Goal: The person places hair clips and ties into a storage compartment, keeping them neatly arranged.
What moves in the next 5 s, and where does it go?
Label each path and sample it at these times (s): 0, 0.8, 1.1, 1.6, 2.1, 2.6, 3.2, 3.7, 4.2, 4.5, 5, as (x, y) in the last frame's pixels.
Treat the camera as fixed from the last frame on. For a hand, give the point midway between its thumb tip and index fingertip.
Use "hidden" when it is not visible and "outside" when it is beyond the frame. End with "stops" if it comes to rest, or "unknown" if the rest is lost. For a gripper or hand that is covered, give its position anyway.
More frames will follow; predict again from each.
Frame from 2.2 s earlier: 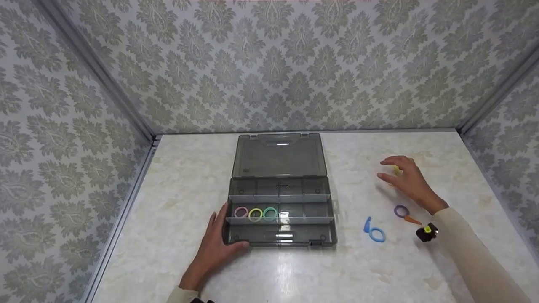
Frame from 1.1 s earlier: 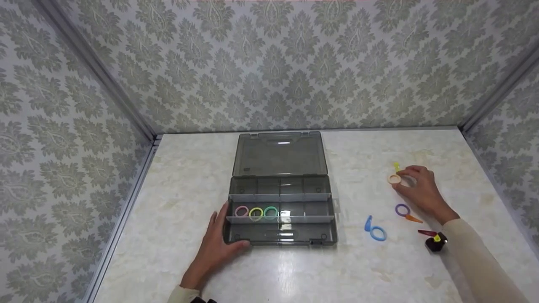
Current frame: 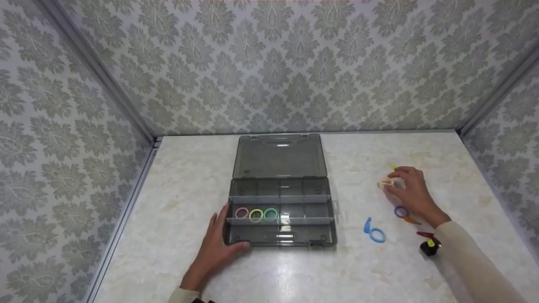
peach hair tie: (387, 182) (359, 182) (350, 185) (333, 194) (318, 201) (305, 208) (295, 210) (289, 211) stops
right hand: (381, 181) (354, 183) (345, 186) (329, 194) (314, 201) (300, 207) (290, 211) (284, 211) (281, 211) (280, 211) (287, 203)

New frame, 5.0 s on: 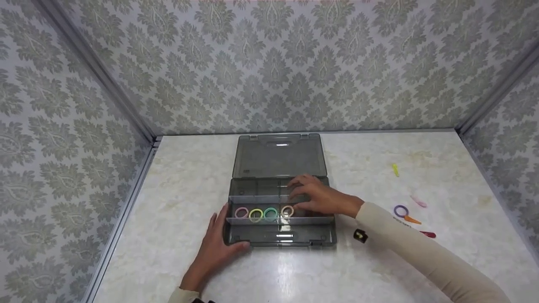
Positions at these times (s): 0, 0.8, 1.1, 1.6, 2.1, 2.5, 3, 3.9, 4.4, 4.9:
yellow hair clip: (396, 170) (396, 170) (396, 170) (396, 170) (396, 170) (397, 169) (398, 170) (387, 170) (374, 168) (355, 172)
right hand: (287, 203) (329, 181) (354, 172) (382, 168) (389, 168) (391, 168) (391, 169) (379, 170) (366, 168) (348, 171)

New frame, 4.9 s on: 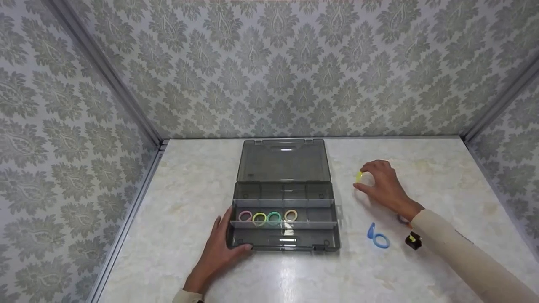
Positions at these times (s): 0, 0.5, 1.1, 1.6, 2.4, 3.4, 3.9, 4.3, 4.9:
yellow hair clip: (359, 177) (340, 182) (309, 196) (294, 204) (270, 219) (248, 228) (243, 233) (245, 236) (245, 237)
right hand: (351, 177) (333, 183) (303, 196) (287, 204) (264, 220) (243, 229) (237, 233) (237, 233) (258, 227)

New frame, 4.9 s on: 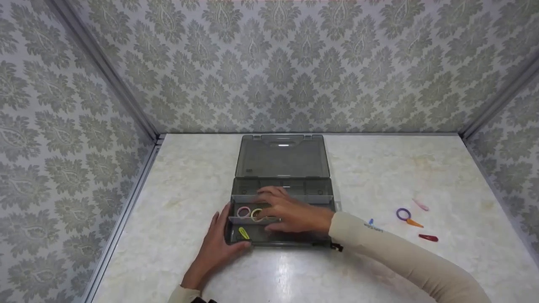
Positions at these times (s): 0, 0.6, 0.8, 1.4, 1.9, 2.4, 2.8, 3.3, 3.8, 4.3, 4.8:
blue hair clip: (371, 224) (371, 224) (371, 224) (371, 224) (371, 224) (371, 224) (370, 226) (370, 224) (370, 224) (363, 214) (348, 201)
right hand: (257, 223) (292, 207) (307, 204) (352, 202) (364, 214) (364, 223) (364, 225) (364, 224) (363, 223) (358, 211) (343, 199)

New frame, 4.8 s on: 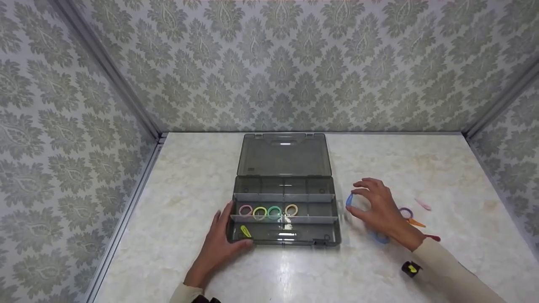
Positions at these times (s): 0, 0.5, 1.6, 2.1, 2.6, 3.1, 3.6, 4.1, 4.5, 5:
blue hair clip: (349, 200) (329, 198) (285, 218) (273, 224) (266, 229) (262, 231) (257, 233) (261, 231) stops
right hand: (345, 198) (323, 196) (279, 215) (267, 222) (260, 226) (255, 228) (249, 229) (253, 227) (271, 225) (304, 219)

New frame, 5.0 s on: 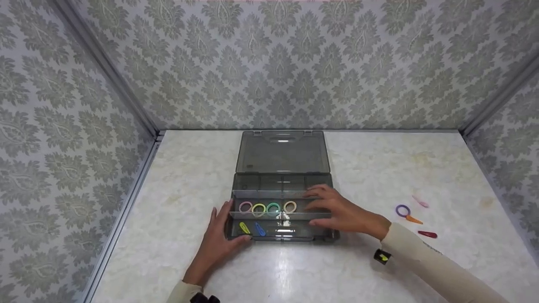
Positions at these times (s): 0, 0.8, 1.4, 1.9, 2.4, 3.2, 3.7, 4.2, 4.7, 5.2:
purple hair tie: (403, 210) (403, 210) (403, 210) (403, 210) (403, 211) (399, 205) (378, 195) (355, 192) (336, 192) (319, 191)
right hand: (302, 217) (350, 197) (378, 199) (393, 204) (398, 208) (394, 204) (371, 195) (348, 191) (330, 191) (313, 191)

